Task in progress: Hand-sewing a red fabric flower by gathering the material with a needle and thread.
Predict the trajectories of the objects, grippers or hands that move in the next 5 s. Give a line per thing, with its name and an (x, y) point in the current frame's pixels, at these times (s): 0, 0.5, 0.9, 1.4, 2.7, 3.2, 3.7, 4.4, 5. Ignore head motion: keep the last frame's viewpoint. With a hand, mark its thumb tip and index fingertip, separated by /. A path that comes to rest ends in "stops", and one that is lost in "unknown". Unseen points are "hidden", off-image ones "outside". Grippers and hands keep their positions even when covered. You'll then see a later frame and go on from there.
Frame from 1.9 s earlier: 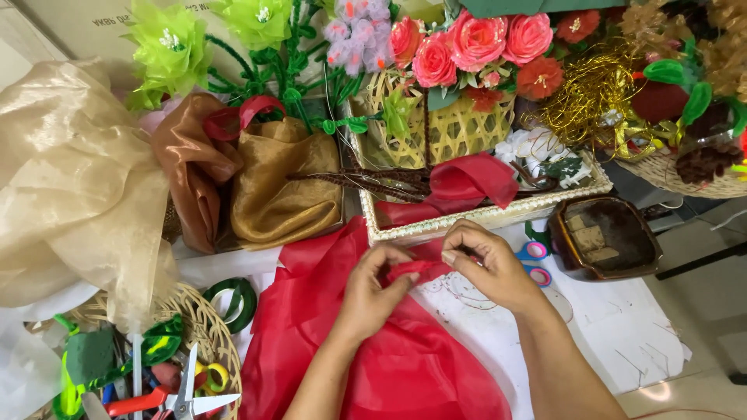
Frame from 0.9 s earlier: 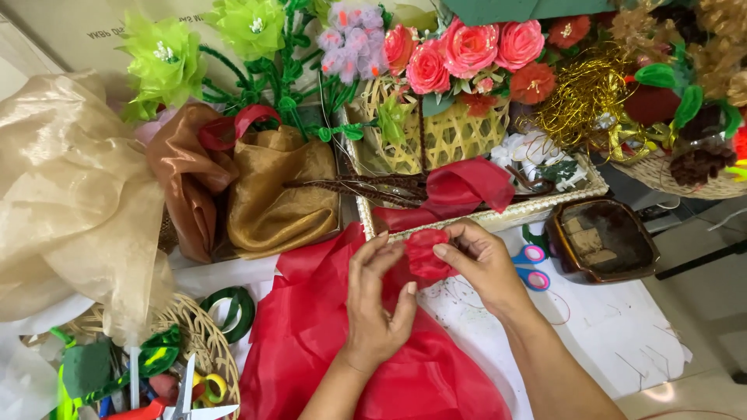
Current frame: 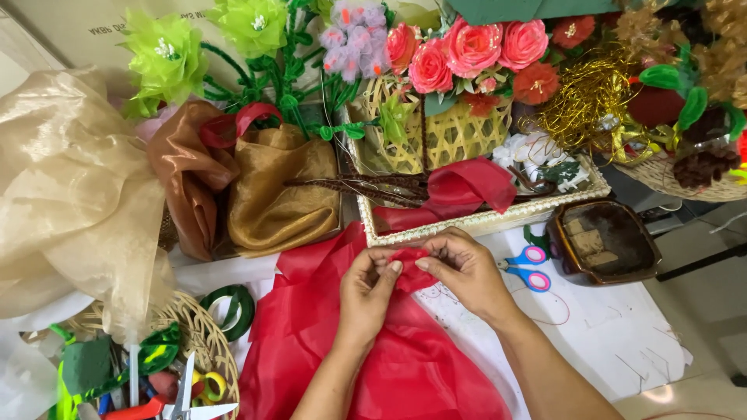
left hand: (398, 263)/(397, 255) (396, 263)/(394, 258) (404, 268)/(403, 265) (402, 266)/(401, 270) (405, 270)/(399, 250) (398, 266)/(397, 263) stops

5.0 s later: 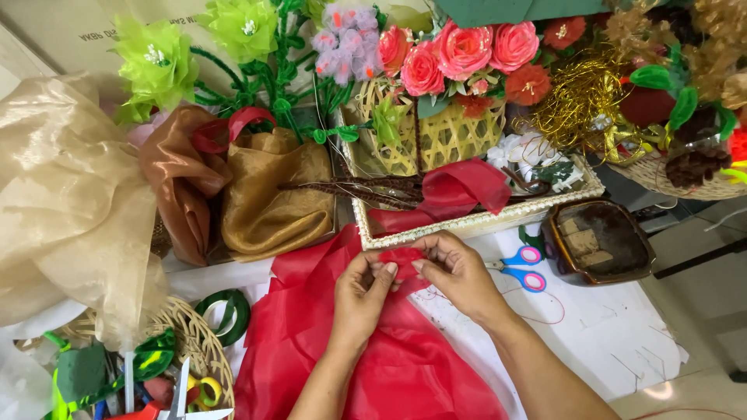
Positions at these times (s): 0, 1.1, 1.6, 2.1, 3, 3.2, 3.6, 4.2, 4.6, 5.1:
small red fabric flower: (402, 265) (388, 265) (381, 267) (365, 262) (359, 261) (353, 259) (365, 262) stops
blue and pink scissors: (514, 266) (514, 266) (514, 266) (514, 266) (514, 266) (514, 266) (514, 266) (514, 266) (514, 266) (514, 283)
needle with red thread: hidden (418, 261) (411, 266) (441, 237) (482, 334) (492, 356) (499, 315) (489, 314) (486, 345) (486, 345)
left hand: (394, 266)/(391, 264) (388, 270)/(387, 260) (395, 270)/(391, 256) (384, 264)/(381, 264) (376, 264)/(374, 261) (373, 266)/(371, 259) (386, 269)/(379, 258) (389, 270)/(382, 262) (384, 266)/(383, 260) (379, 263)/(380, 263)
right hand: (416, 265)/(413, 249) (421, 259)/(421, 262) (415, 264)/(416, 266) (450, 240)/(445, 226) (603, 306)/(592, 291) (588, 320)/(574, 308) (507, 305)/(504, 301) (493, 299)/(493, 299) (531, 288)/(516, 261) (545, 302)/(527, 273)

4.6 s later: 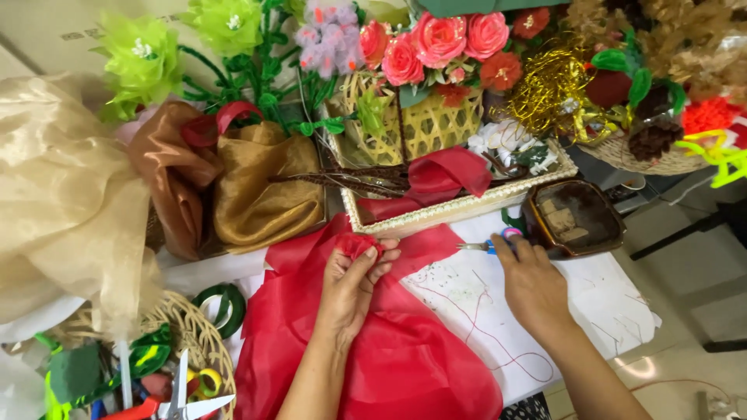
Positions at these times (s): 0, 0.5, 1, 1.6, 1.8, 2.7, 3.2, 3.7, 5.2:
small red fabric flower: (358, 246) (355, 244) (353, 243) (367, 252) (363, 251) (361, 248) (367, 251) (365, 247) (413, 235)
blue and pink scissors: (491, 245) (498, 259) (437, 287) (409, 286) (405, 285) (501, 253) stops
needle with red thread: (479, 317) (479, 317) (479, 317) (479, 317) (479, 317) (479, 317) (432, 266) (413, 243) (413, 250)
left hand: (375, 249)/(373, 243) (370, 246)/(370, 246) (368, 246)/(370, 243) (381, 257)/(388, 247) (378, 255)/(387, 240) (369, 251)/(378, 244) (379, 254)/(388, 247) (376, 250)/(385, 244) (395, 251)/(408, 252)
right hand: (514, 265)/(499, 241) (528, 277)/(510, 252) (454, 307)/(440, 277) (417, 303)/(400, 286) (412, 300)/(396, 282) (511, 273)/(517, 260) (426, 242)/(409, 235) (416, 243)/(419, 247) (424, 244)/(416, 242)

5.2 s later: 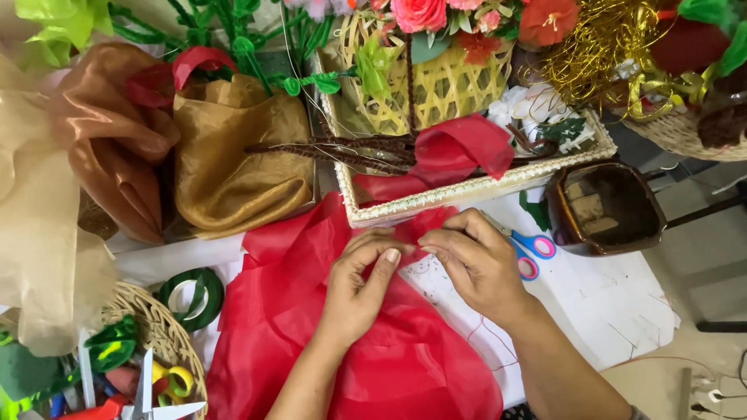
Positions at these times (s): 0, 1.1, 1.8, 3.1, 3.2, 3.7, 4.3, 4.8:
needle with red thread: (417, 249) (416, 260) (402, 262) (401, 263) (406, 258) (411, 264) stops
left hand: (395, 250)/(411, 251) (404, 257)/(412, 269) (396, 254)/(402, 260) (394, 252)/(400, 246) (399, 258)/(404, 257) (407, 268)/(400, 273) (407, 260)/(409, 262) (408, 260)/(402, 268)
right hand: (431, 243)/(421, 241) (424, 248)/(414, 244) (414, 260)/(409, 257) (412, 266)/(407, 265) (417, 258)/(411, 257) (419, 254)/(416, 260) (423, 249)/(419, 254) (421, 255)/(416, 260)

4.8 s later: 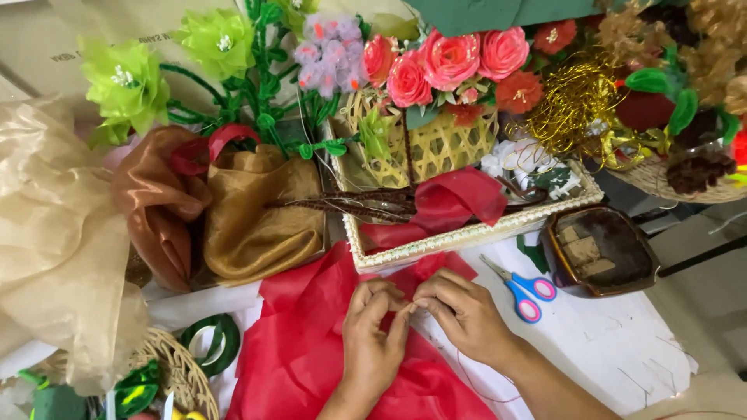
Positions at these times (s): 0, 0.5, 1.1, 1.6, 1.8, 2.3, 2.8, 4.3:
needle with red thread: (414, 304) (415, 305) (417, 304) (410, 303) (411, 300) (414, 299) (418, 306) (471, 345)
left hand: (410, 304)/(405, 312) (410, 305)/(411, 308) (411, 304)/(409, 309) (404, 300)/(400, 308) (403, 302)/(395, 313) (409, 302)/(399, 286) (407, 302)/(416, 304) (374, 289)/(383, 289)
right hand: (421, 299)/(417, 304) (422, 298)/(417, 301) (421, 297)/(417, 302) (420, 297)/(416, 300) (421, 297)/(417, 301) (422, 297)/(417, 297) (424, 293)/(420, 296) (492, 316)/(499, 311)

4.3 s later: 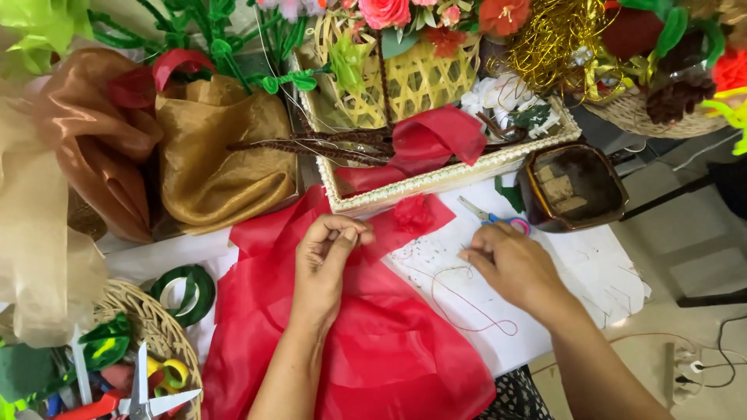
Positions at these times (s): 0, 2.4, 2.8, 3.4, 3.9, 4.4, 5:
small red fabric flower: (413, 213) (413, 213) (382, 223) (356, 224) (356, 221) (350, 217) (369, 217)
needle with red thread: (449, 280) hidden hidden (541, 307) (546, 302) (553, 288) (553, 288)
left hand: (352, 228)/(361, 228) (412, 254)/(408, 217) (359, 229)/(358, 214) (336, 224)/(325, 201) (338, 223)/(326, 202) (333, 222)/(328, 205) (353, 226)/(347, 216)

